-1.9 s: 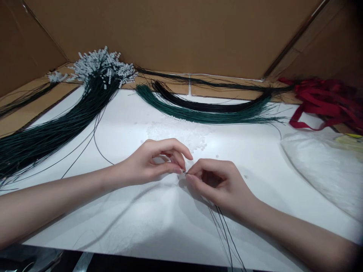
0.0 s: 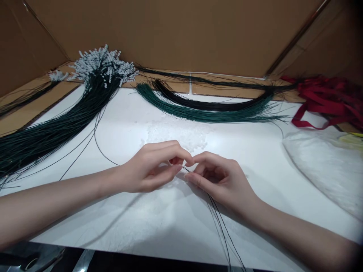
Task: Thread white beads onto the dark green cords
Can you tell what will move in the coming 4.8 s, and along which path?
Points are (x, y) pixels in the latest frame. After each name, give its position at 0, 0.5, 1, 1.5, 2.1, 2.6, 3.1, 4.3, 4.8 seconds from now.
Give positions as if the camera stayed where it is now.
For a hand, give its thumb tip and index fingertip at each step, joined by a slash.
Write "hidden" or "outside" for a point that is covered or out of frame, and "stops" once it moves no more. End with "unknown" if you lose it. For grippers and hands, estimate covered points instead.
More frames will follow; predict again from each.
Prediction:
pair of dark green cords: (214, 206) (214, 206) (210, 204) (211, 206) (215, 203) (220, 196) (216, 197) (214, 201) (215, 201)
small white bead: (184, 167) (186, 170) (195, 178) hidden hidden hidden hidden hidden hidden
small white bead: hidden hidden hidden hidden hidden hidden (189, 170) (184, 162) (186, 161)
left hand: (180, 168)/(194, 165) (181, 170)/(193, 166) (180, 164)/(187, 156) (180, 166)/(183, 158) (179, 160)/(180, 151) (181, 173)/(197, 179) (184, 172)/(192, 174) (185, 163)/(188, 163) (186, 161)/(187, 163)
right hand: (186, 174)/(187, 169) (185, 174)/(185, 171) (191, 163)/(197, 178) (187, 170)/(193, 181) (191, 167)/(199, 181) (203, 153)/(204, 164) (196, 159)/(198, 169) (191, 166)/(195, 179) (191, 164)/(194, 173)

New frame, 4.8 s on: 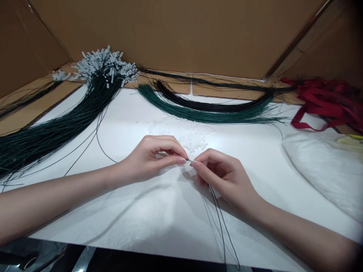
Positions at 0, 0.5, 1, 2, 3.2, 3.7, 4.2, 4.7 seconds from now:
left hand: (187, 161)/(188, 162) (184, 164)/(191, 158) (183, 161)/(190, 161) (184, 163)/(190, 160) (185, 162)/(191, 156) stops
right hand: (192, 163)/(194, 173) (192, 165)/(197, 173) (193, 167)/(196, 175) (193, 166)/(196, 176) (193, 169)/(197, 178) stops

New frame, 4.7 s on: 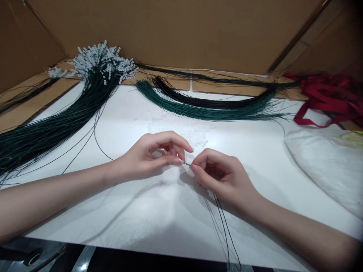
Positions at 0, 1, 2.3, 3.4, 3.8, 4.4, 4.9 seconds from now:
right hand: (193, 168)/(195, 176) (193, 168)/(196, 176) (193, 166)/(190, 165) (193, 167)/(192, 170) stops

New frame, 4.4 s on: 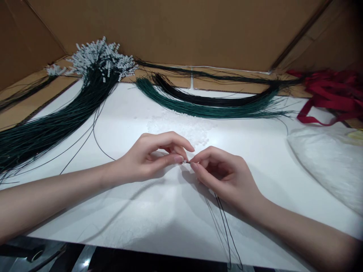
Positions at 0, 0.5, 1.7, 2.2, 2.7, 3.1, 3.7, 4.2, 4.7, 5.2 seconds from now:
left hand: (183, 163)/(192, 152) (183, 163)/(192, 151) (184, 162)/(192, 153) (184, 165)/(192, 155) (184, 163)/(192, 153) (184, 165)/(192, 155) (183, 164)/(192, 156) (185, 160)/(194, 150) (173, 165)/(174, 171) (175, 167)/(175, 172)
right hand: (194, 165)/(193, 168) (194, 165)/(193, 169) (193, 166)/(193, 171) (193, 165)/(193, 171) (191, 166)/(192, 169) (190, 166)/(192, 172) (190, 167)/(192, 172) (193, 165)/(188, 157) (191, 169)/(183, 157) (192, 172)/(182, 156)

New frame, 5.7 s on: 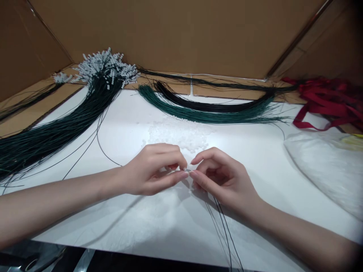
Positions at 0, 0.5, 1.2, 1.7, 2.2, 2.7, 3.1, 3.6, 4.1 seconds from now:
left hand: (188, 174)/(184, 176) (188, 172)/(187, 173) (185, 169)/(184, 173) (182, 167)/(179, 172) (184, 166)/(178, 173) (187, 176)/(184, 180) (185, 174)/(181, 180) (176, 146)/(178, 148) (173, 146)/(176, 148)
right hand: (191, 173)/(194, 165) (188, 174)/(192, 177) (189, 173)/(189, 170) (195, 184)/(201, 183) (190, 175)/(198, 189) (188, 182)/(198, 192) (188, 184)/(199, 194) (192, 169)/(201, 186) (191, 169)/(198, 182)

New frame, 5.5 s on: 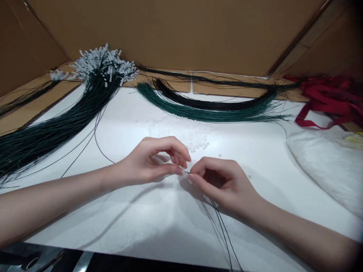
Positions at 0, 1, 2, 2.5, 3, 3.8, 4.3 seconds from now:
left hand: (185, 173)/(188, 164) (184, 172)/(190, 162) (185, 173)/(190, 161) (184, 176)/(191, 164) (186, 176)/(192, 166) (186, 175)/(192, 167) (187, 172)/(188, 172)

